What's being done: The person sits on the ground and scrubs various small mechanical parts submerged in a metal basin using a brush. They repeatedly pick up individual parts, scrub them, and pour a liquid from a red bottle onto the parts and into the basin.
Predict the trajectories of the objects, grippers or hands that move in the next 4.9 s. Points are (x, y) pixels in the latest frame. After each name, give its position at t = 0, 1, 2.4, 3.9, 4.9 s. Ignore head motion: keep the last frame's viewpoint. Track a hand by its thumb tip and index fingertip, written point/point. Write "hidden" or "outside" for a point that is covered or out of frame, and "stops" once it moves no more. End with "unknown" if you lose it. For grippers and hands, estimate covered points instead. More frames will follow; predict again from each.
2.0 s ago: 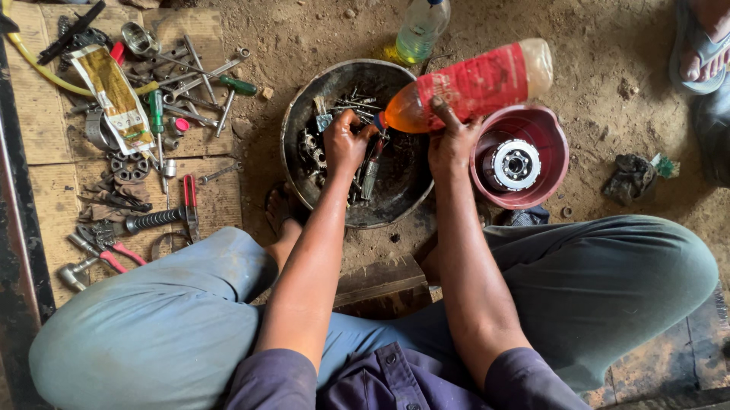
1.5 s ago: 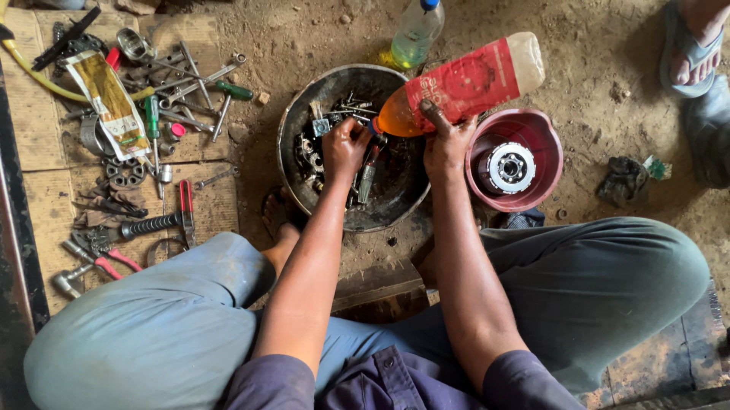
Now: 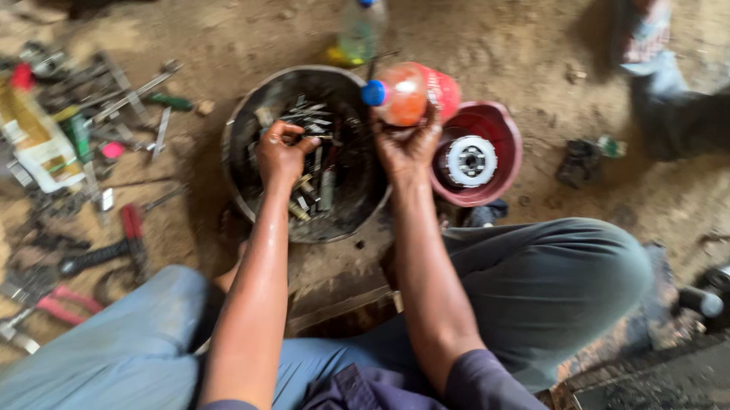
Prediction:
plastic bottle with red label and blue cap: (415, 95) (401, 75) (399, 100) (393, 78) (402, 78)
small hollow metal gear: hidden hidden (284, 149) (298, 135) (302, 129)
left hand: (316, 141)/(301, 135) (284, 172)/(280, 174) (271, 137)/(279, 121) (281, 117)/(297, 119) (300, 120)/(304, 111)
right hand: (435, 99)/(412, 86) (423, 83)/(394, 67) (384, 102)/(394, 89) (359, 112)/(395, 77) (369, 108)/(403, 78)

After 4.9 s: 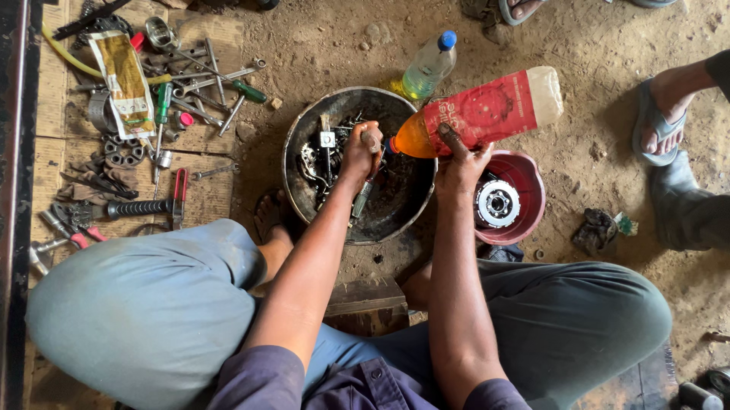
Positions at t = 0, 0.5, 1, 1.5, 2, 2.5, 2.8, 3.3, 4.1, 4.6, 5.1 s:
plastic bottle with red label and blue cap: (479, 114) (479, 116) (478, 114) (487, 115) (486, 110) (485, 112) (485, 114) (473, 130) (478, 114) stops
small hollow metal gear: (372, 142) (370, 139) (370, 144) (367, 140) (361, 131) (366, 133) (369, 130) (373, 142) (374, 158) stops
left hand: (373, 134)/(377, 129) (367, 125)/(369, 116) (364, 120)/(373, 119) (359, 120)/(369, 130) (359, 117)/(366, 115) (361, 118)/(368, 114) (361, 124)/(363, 107) (368, 122)/(375, 137) (373, 134)/(378, 144) (372, 143)/(379, 136) (375, 137)/(373, 132)
right hand: (445, 131)/(478, 115) (446, 134)/(477, 116) (443, 133)/(476, 114) (450, 133)/(483, 114) (449, 129)/(483, 112) (449, 132)/(482, 114) (449, 132)/(482, 115) (456, 135)/(468, 127) (444, 139)/(478, 116) stops

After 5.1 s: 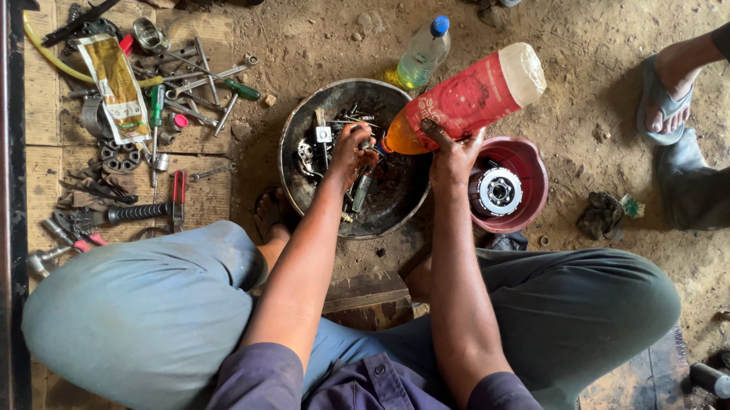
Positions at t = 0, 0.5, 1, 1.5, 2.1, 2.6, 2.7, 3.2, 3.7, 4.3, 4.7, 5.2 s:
plastic bottle with red label and blue cap: (465, 99) (472, 107) (472, 117) (471, 108) (475, 106) (475, 115) (471, 114) (473, 115) (474, 115) (472, 122) (490, 126) (521, 114)
small hollow metal gear: (367, 146) (365, 142) (363, 137) (371, 139) (365, 128) (362, 136) (364, 140) (370, 139) (369, 128) (370, 96) (352, 155) hidden
left hand: (366, 130)/(365, 125) (354, 126)/(367, 123) (376, 129)/(371, 128) (373, 128)/(381, 129) (378, 128)/(372, 116) (359, 127)/(360, 115) (364, 125)/(363, 114) (368, 121)/(368, 121) (366, 126)/(364, 108) (377, 101)/(364, 86) (356, 162)/(345, 155) (473, 160)/(474, 143)
right hand: (430, 128)/(467, 102) (440, 124)/(469, 106) (445, 127)/(466, 112) (437, 127)/(474, 109) (444, 124)/(473, 112) (446, 126)/(468, 114) (441, 128)/(466, 114) (445, 127)/(470, 115) (445, 129)/(471, 116) (467, 127)/(463, 115) (507, 130)/(492, 114) (543, 128)/(522, 111)

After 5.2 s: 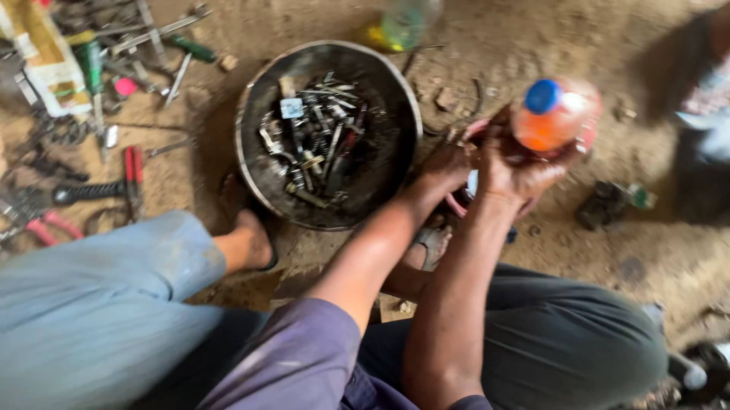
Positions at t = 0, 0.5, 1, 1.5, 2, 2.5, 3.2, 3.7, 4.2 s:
plastic bottle with red label and blue cap: (555, 114) (509, 92) (485, 113) (460, 106) (466, 105) stops
small dark toothed metal gear: hidden hidden (326, 131) (341, 139) (344, 134) (344, 133) (346, 130) (341, 133) (344, 143)
left hand: (488, 155)/(493, 133) (327, 182)/(312, 170) (339, 147)/(331, 121) (356, 153)/(350, 129) (358, 146)/(354, 121) (359, 146)/(353, 116) (358, 142)/(350, 112) (360, 143)/(349, 112) (338, 120)/(343, 114)
right hand: (580, 139)/(558, 107) (538, 112)/(512, 85) (478, 118)/(472, 99) (414, 136)/(473, 106) (415, 133)/(474, 104) (417, 131)/(474, 101) (418, 132)/(476, 103) (418, 134)/(475, 105) (419, 138)/(471, 110)

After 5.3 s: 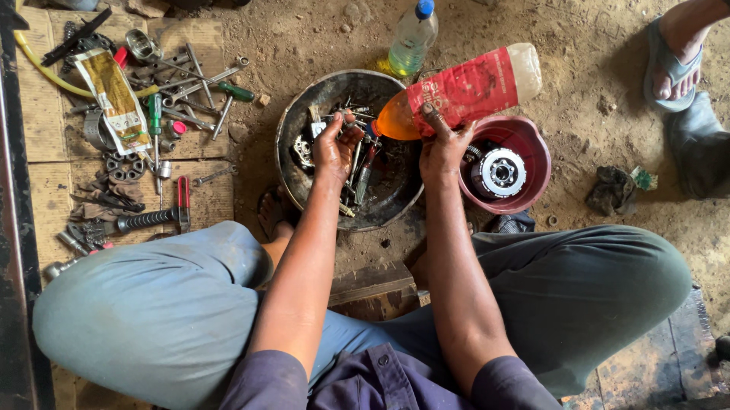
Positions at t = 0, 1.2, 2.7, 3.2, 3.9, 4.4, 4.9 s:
plastic bottle with red label and blue cap: (459, 92) (460, 93) (457, 94) (456, 96) (488, 106) (523, 103) (504, 102)
small dark toothed metal gear: (349, 129) (354, 140) (358, 139) (362, 138) (332, 173) hidden hidden
left hand: (335, 115)/(346, 118) (347, 119)/(354, 126) (351, 114)/(362, 127) (365, 118)/(370, 125) (345, 174)/(335, 172) (484, 168)/(479, 146) (355, 153)/(348, 138)
right hand: (428, 113)/(463, 95) (427, 112)/(463, 93) (427, 112)/(461, 94) (428, 114)/(456, 98) (513, 113)/(490, 96) (556, 115)/(525, 97) (537, 110)/(511, 96)

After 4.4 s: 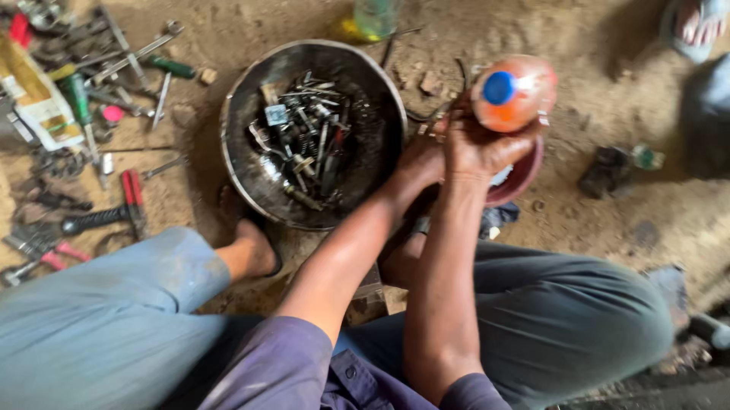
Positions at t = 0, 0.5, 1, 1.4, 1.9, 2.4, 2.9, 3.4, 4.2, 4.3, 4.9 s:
plastic bottle with red label and blue cap: (512, 93) (489, 91) (445, 85) (433, 79) (454, 93) (397, 103) stops
short cylindrical metal part: hidden hidden hidden hidden (314, 128) (324, 151) (321, 139) (317, 139) (324, 150) (325, 153) (322, 147)
left hand: (464, 162)/(460, 133) (320, 137)/(311, 118) (337, 136)/(318, 120) (344, 160)/(335, 137) (325, 140)/(321, 124) (325, 148)/(324, 135) (335, 151)/(327, 136) (336, 148)/(328, 135) (324, 139)/(320, 133) (321, 138)/(324, 139) (325, 128)/(322, 125)
right hand: (549, 116)/(516, 84) (527, 107)/(499, 81) (478, 95)/(446, 73) (463, 90)/(431, 66) (450, 99)/(440, 82) (362, 135)/(406, 103) (361, 137)/(405, 104) (362, 134)/(409, 99) (363, 137)/(402, 103) (364, 137)/(401, 104) (364, 137)/(395, 104)

